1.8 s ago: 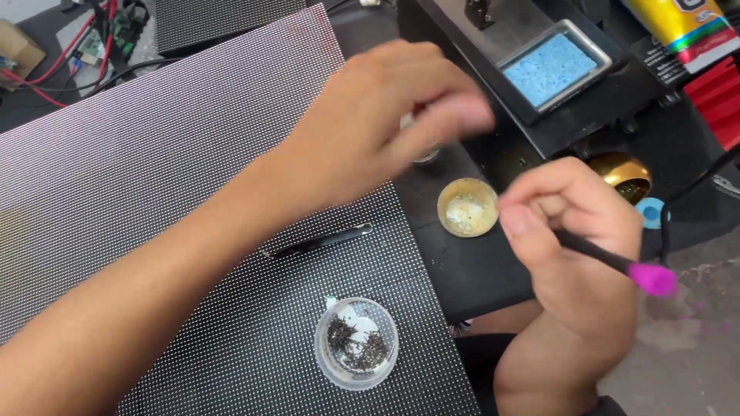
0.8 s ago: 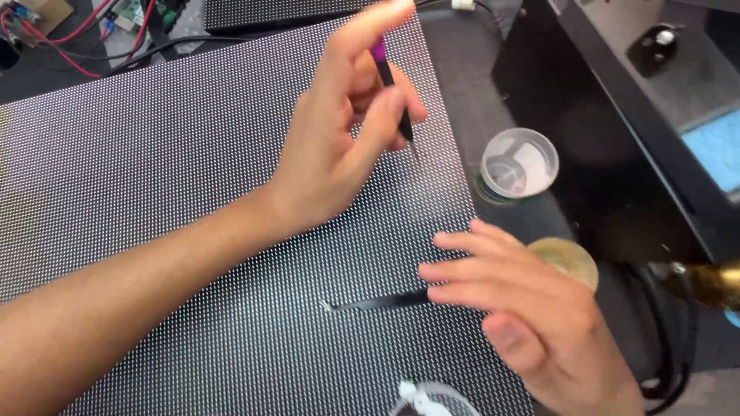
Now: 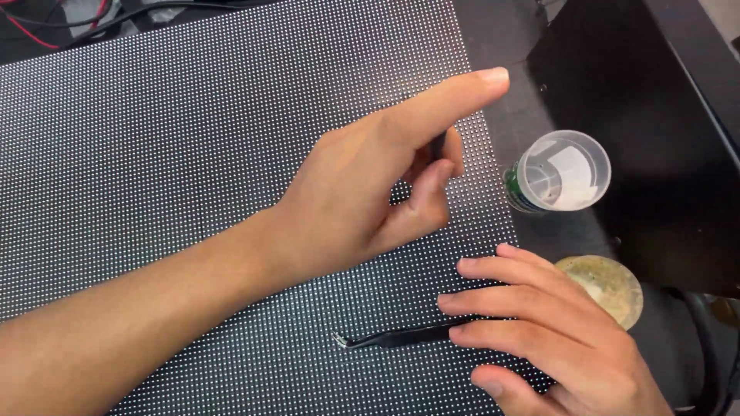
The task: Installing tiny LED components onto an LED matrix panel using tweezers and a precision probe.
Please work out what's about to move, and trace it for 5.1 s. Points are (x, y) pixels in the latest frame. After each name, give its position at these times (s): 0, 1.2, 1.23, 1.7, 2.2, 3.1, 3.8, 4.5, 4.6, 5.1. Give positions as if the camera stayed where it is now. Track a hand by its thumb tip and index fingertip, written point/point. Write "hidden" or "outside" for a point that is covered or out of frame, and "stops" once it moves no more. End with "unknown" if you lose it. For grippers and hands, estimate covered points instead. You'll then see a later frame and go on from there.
left hand: (443, 167)/(486, 87) (453, 159)/(513, 128) (455, 158)/(511, 129) (465, 178)/(514, 141) (481, 183)/(503, 119) (492, 184)/(524, 141) (476, 174)/(522, 130) (465, 194)/(515, 124) (444, 185)/(523, 140) (475, 177)/(516, 128)

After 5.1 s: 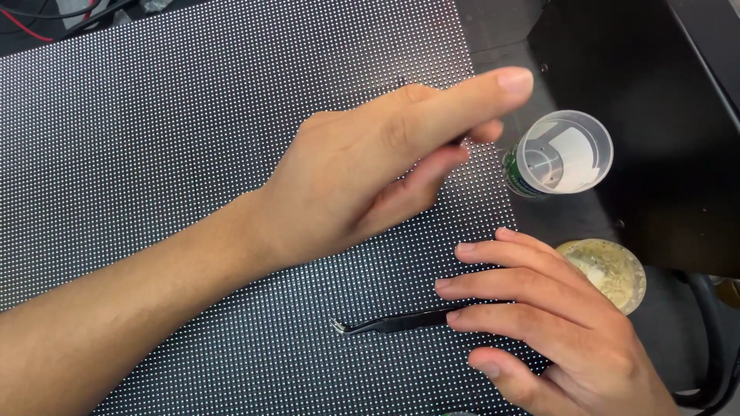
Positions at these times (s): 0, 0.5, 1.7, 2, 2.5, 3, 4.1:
black precision screwdriver with purple cap: hidden (444, 122) (499, 378) outside (452, 69) (441, 46) (467, 85)
left hand: (466, 154)/(505, 99) (470, 144)/(481, 45) (469, 374)/(464, 357) outside (475, 54)/(491, 69) (457, 62)/outside (464, 110)/(527, 1)
right hand: (474, 351)/(453, 323) (496, 342)/(480, 296) (578, 312)/(561, 269) (582, 311)/(569, 278) (563, 289)/(546, 296) (526, 277)/(511, 277) (514, 282)/(503, 277)

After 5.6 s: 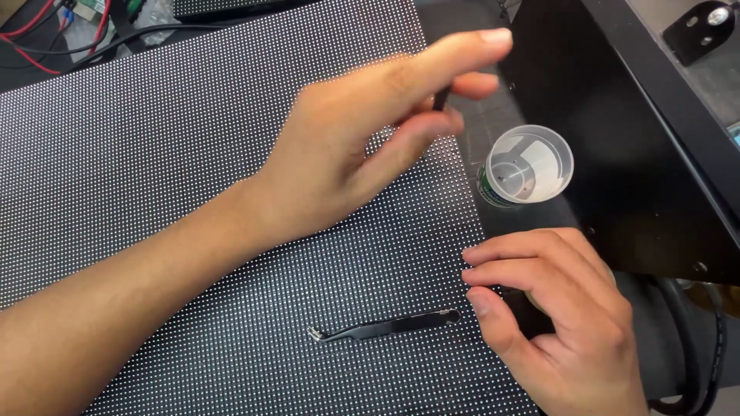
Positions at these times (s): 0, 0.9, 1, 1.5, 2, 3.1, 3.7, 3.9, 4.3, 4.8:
black precision screwdriver with purple cap: (441, 102) (431, 121) (430, 123) (426, 132) (415, 109) (417, 128) (452, 367) (452, 378) outside outside
left hand: (454, 129)/(485, 48) (451, 126)/(475, 60) (451, 129)/(477, 59) (437, 112)/(462, 47) (439, 114)/(439, 43) (451, 146)/(430, 149) (524, 394)/(511, 374) (530, 395)/(506, 394) outside outside
right hand: (472, 284)/(467, 281) (475, 287)/(470, 280) (477, 288)/(471, 280) (476, 288)/(471, 281) (476, 286)/(473, 271) (492, 291)/(487, 278) (506, 385)/(500, 339) (518, 400)/(511, 364) (541, 390)/(545, 375) (614, 241)/(601, 245)

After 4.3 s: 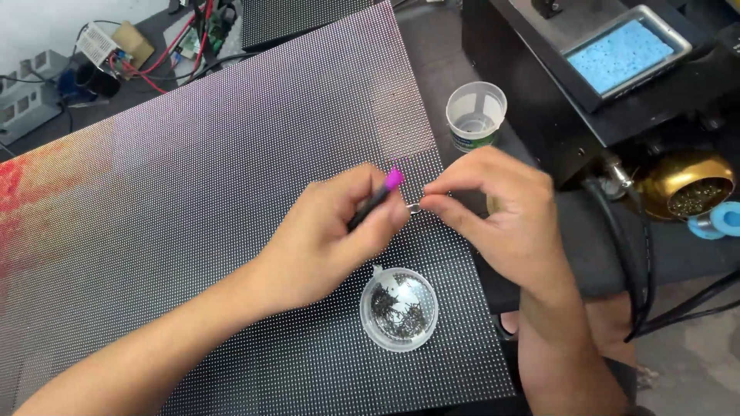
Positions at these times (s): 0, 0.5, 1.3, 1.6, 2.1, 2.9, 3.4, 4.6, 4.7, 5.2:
black precision screwdriver with purple cap: (365, 209) (363, 277) (313, 58) (336, 65) (338, 69) (341, 71) (341, 71) (350, 74) (348, 69) (347, 68)
left hand: (405, 214)/(383, 228) (388, 287)/(383, 291) (327, 57)/(323, 46) (356, 78)/(323, 15) (358, 80)/(336, 24) (361, 82)/(340, 27) (361, 83)/(342, 28) (368, 89)/(363, 42) (363, 84)/(364, 35) (371, 89)/(362, 33)
right hand: (423, 195)/(429, 192) (489, 128)/(484, 134) (454, 117)/(464, 127) (440, 139)/(438, 138) (431, 159)/(431, 160) (428, 163)/(431, 162) (425, 164)/(428, 164) stops

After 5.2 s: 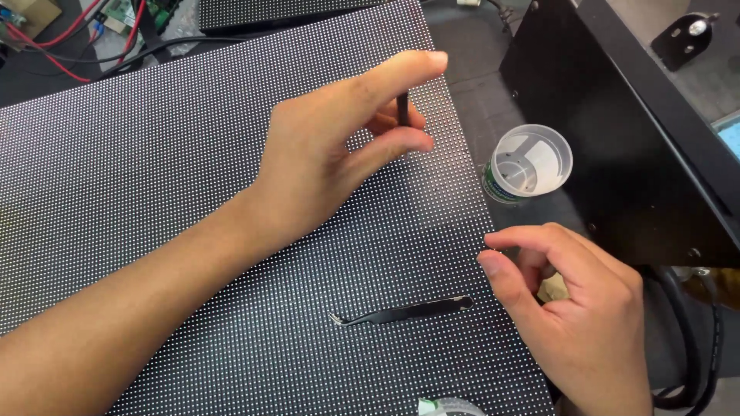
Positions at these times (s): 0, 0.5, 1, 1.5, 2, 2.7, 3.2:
black precision screwdriver with purple cap: (402, 112) (419, 136) (410, 115) (407, 115) (408, 120) hidden hidden
left hand: (432, 144)/(441, 66) (429, 153)/(457, 85) (425, 141)/(443, 66) (418, 135)/(433, 65) (418, 133)/(434, 67) (402, 127)/(423, 67) (397, 133)/(414, 81)
right hand: (486, 254)/(488, 249) (490, 253)/(490, 254) (500, 260)/(482, 265) (519, 252)/(495, 252) (519, 253)/(495, 250) (485, 104)/(360, 67) (400, 142)/(332, 124)

